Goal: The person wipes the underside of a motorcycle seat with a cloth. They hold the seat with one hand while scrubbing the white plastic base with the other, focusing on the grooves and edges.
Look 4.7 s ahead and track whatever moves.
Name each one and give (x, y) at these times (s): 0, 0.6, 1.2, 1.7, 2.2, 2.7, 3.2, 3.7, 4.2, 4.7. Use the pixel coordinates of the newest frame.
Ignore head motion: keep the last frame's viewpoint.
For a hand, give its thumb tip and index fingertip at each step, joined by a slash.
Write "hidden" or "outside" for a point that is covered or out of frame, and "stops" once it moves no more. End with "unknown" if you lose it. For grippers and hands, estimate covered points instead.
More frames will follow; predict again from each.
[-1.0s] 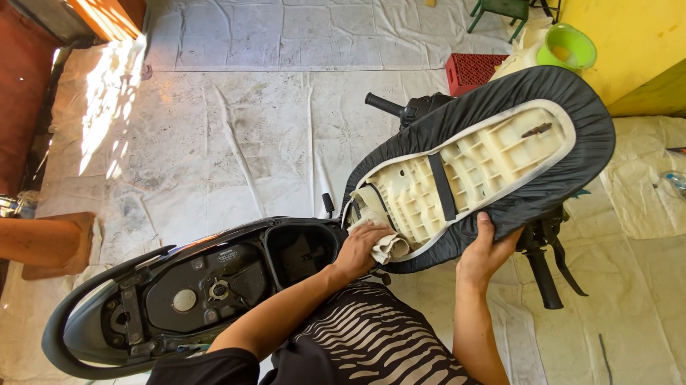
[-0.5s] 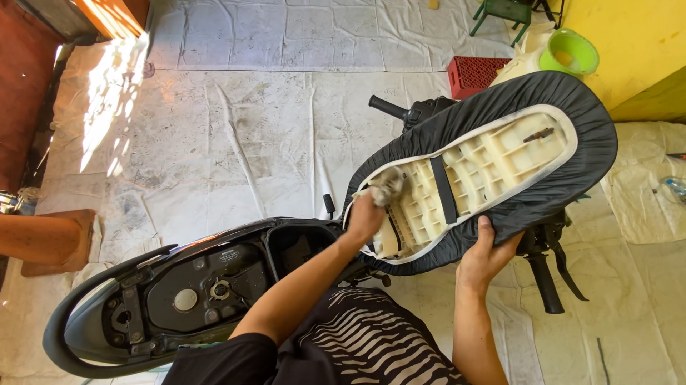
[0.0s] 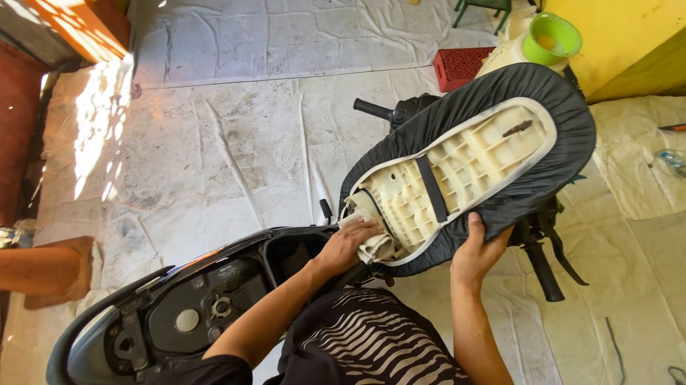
beige cleaning cloth: (375, 246) (372, 213) (372, 235) (385, 253) (363, 228) (356, 213) (360, 225) (362, 235) (367, 213) (335, 199)
left hand: (374, 243)/(380, 230) (367, 219)/(384, 201) (366, 244)/(373, 229) (377, 253)/(390, 240) (372, 231)/(370, 224) (358, 203)/(350, 207) (364, 228)/(364, 230) (377, 238)/(374, 237) (356, 220)/(372, 198) (340, 207)/(342, 197)

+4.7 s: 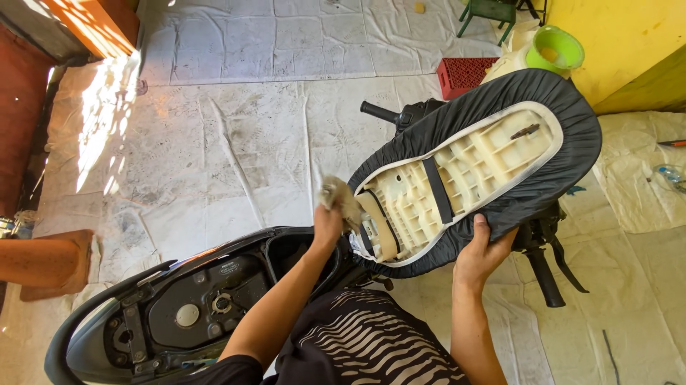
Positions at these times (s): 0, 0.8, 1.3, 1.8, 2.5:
beige cleaning cloth: (339, 198) (356, 211) (347, 211) (325, 186) (362, 177)
left hand: (343, 206)/(345, 197) (362, 210)/(355, 209) (352, 214)/(349, 210) (327, 195)/(327, 190) (363, 192)/(361, 190)

